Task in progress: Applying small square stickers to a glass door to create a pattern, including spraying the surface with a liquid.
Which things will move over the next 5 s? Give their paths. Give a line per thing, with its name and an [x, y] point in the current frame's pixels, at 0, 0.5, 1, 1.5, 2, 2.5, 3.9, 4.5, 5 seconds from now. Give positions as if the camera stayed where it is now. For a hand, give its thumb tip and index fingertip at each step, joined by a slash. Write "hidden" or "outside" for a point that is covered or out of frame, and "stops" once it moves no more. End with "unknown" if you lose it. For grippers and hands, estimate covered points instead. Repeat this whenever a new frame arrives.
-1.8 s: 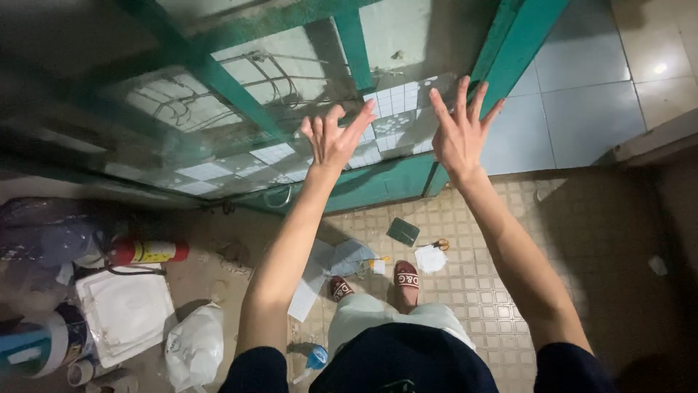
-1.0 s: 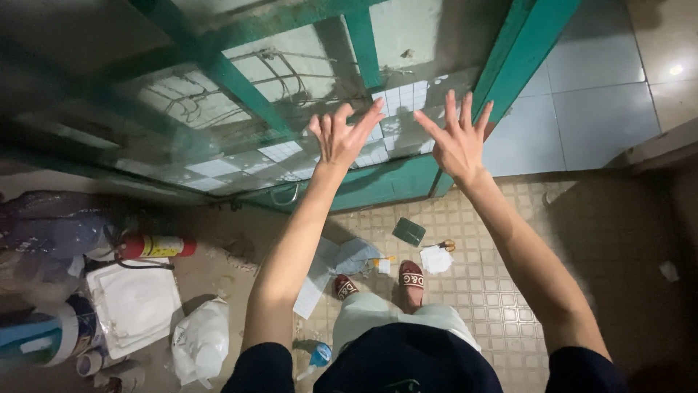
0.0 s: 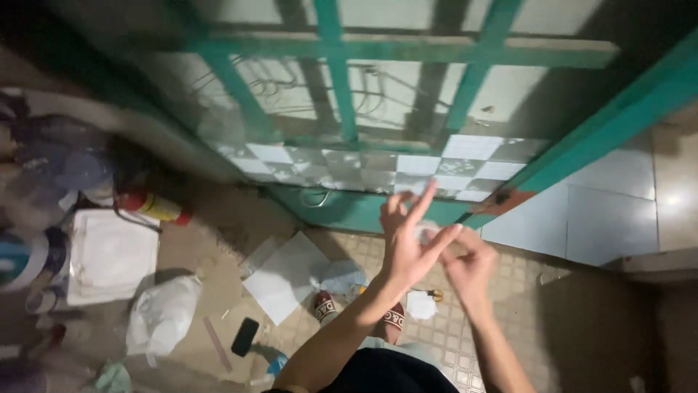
frosted floral square sticker: hidden [386, 247] [362, 258] [358, 223] [384, 224] [414, 234] [424, 141] stops
white grid-backed square sticker: hidden [387, 222] [367, 240] [467, 253] [432, 275] [424, 272] hidden hidden hidden
left hand: [462, 230]/[437, 183] [393, 227]/[380, 241] [360, 251]/[353, 253] [357, 223]/[361, 218] [378, 217]/[381, 214] [351, 197]/[353, 207] [405, 137]/[403, 132] [410, 150]/[405, 143] [410, 149]/[408, 138]
right hand: [427, 239]/[434, 233] [403, 231]/[408, 231] [375, 261]/[382, 264] [482, 268]/[487, 267] [444, 267]/[437, 256] [411, 246]/[415, 253] [441, 142]/[443, 150] [426, 180]/[440, 154] [419, 181]/[434, 153]

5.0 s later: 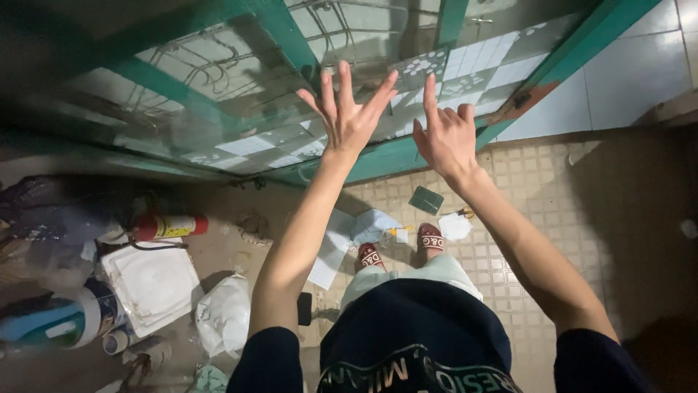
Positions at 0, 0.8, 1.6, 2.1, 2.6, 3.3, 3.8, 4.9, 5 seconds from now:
white grid-backed square sticker: hidden hidden hidden hidden [436, 220] [393, 198] [365, 195] [348, 135] [350, 109]
left hand: [399, 83]/[393, 75] [398, 86]/[393, 78] [395, 88]/[399, 74] [395, 88]/[399, 79] [393, 185]/[386, 161] [374, 200]/[376, 196] [355, 202]/[349, 189] [329, 147]/[324, 145] [332, 126]/[324, 127]
right hand: [420, 117]/[429, 80] [419, 122]/[430, 85] [420, 122]/[428, 84] [416, 122]/[426, 84] [439, 163]/[440, 144] [422, 193]/[422, 182] [384, 193]/[391, 187] [375, 129]/[381, 133] [377, 104]/[384, 108]

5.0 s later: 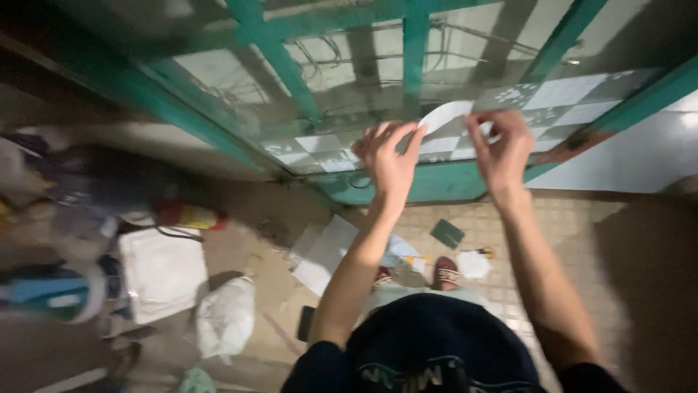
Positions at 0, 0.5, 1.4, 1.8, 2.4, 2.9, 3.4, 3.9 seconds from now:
white grid-backed square sticker: [445, 115] [452, 99] [446, 107] stops
left hand: [424, 127]/[417, 127] [433, 106]/[419, 110] [430, 111]/[426, 101] [428, 114]/[425, 104] [428, 116]/[426, 106] [425, 120]/[430, 107] [425, 122]/[430, 109] [336, 258]/[330, 259]
right hand: [464, 116]/[469, 121] [472, 100]/[480, 101] [453, 107]/[472, 92] [452, 110]/[469, 96] [453, 110]/[469, 97] [470, 113]/[466, 100] [470, 114]/[466, 101] [506, 322]/[510, 332]

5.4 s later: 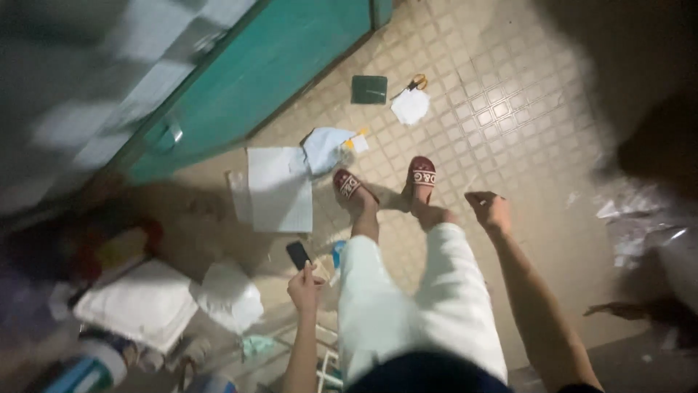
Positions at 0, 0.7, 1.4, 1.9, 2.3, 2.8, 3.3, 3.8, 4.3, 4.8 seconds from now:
small bunch of white square stickers: hidden hidden [426, 117] [416, 140] [419, 155] [360, 246] [255, 319] [239, 290] [226, 270] [301, 245]
left hand: [308, 266]/[313, 268] [351, 156]/[343, 143] [366, 159]/[363, 148] [405, 131]/[400, 128] [418, 161]/[406, 155] [353, 257]/[346, 243] [234, 334]/[230, 312] [251, 312]/[226, 278] [218, 290]/[218, 264] [278, 244]/[268, 225]
right hand: [469, 195]/[470, 194] [406, 124]/[418, 118] [420, 120]/[421, 123] [420, 145]/[422, 150] [426, 161]/[432, 155] [375, 221]/[375, 221] [248, 296]/[253, 283] [245, 278]/[267, 245] [301, 200]/[312, 212] [272, 226]/[278, 199]

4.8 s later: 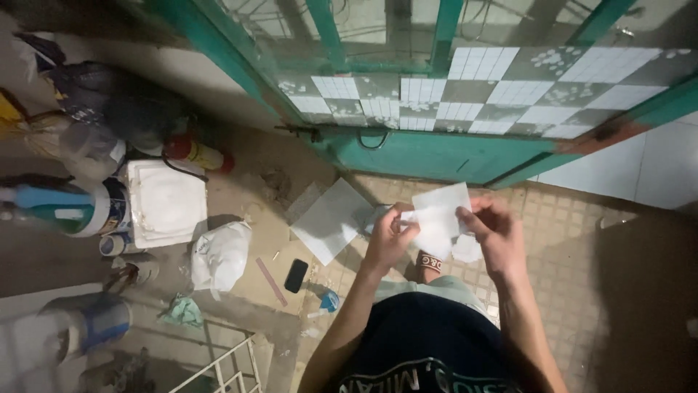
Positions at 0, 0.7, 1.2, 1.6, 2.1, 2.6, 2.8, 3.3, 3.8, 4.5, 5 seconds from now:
small bunch of white square stickers: [428, 239] [398, 226] [368, 168] [382, 132] [389, 118] [389, 112] hidden hidden hidden [351, 151] [354, 119]
frosted floral square sticker: [442, 209] [452, 190] [406, 98] [413, 76] [419, 61] stops
left hand: [419, 225]/[415, 212] [385, 188]/[401, 200] [382, 118]/[374, 114] [402, 91]/[397, 88] [404, 77]/[394, 78] [402, 74]/[388, 73] [395, 87]/[389, 81] [399, 72]/[402, 56] [372, 81]/[365, 65] [412, 117]/[397, 76] [397, 75]/[346, 46]
right hand: [452, 209]/[460, 200] [464, 192]/[467, 192] [420, 112]/[429, 108] [434, 82]/[444, 83] [441, 62]/[446, 71] [447, 61]/[453, 70] [453, 90]/[454, 80] [447, 87]/[441, 67] [448, 90]/[454, 69] [432, 60]/outside [429, 61]/outside

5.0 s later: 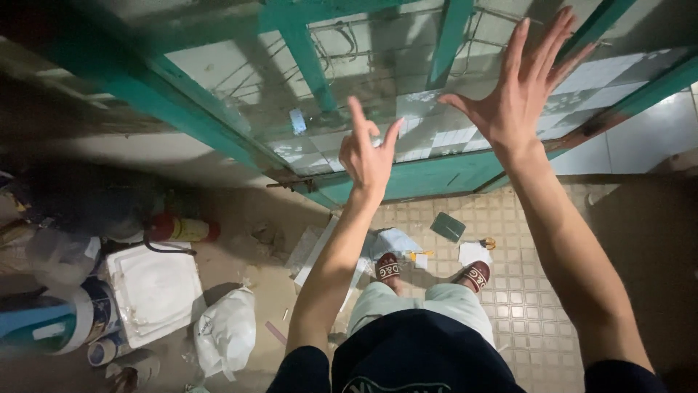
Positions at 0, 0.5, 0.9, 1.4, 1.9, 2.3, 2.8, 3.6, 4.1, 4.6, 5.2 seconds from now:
small bunch of white square stickers: [367, 170] [366, 133] [366, 131] [368, 130] [432, 207] [450, 216] [471, 203] [460, 181] [384, 191] [375, 250] [384, 257]
white grid-backed square sticker: hidden hidden hidden hidden hidden hidden hidden [504, 201] [608, 185] [608, 231] [594, 280]
left hand: [402, 120]/[353, 105] [400, 111]/[316, 104] [400, 108]/[318, 101] [400, 108]/[319, 100] [424, 152]/[411, 156] [459, 211]/[435, 211] [468, 203]/[445, 216] [462, 194]/[439, 193] [373, 198]/[365, 204] [363, 213]/[379, 238] [391, 218]/[405, 240]
right hand: [430, 100]/[524, 30] [432, 100]/[525, 30] [432, 99]/[524, 30] [431, 98]/[524, 28] [412, 225]/[423, 200] [454, 216]/[462, 213] [486, 207]/[490, 203] [528, 208]/[527, 224] [617, 193]/[623, 201] [616, 243]/[619, 255] [603, 289]/[602, 299]

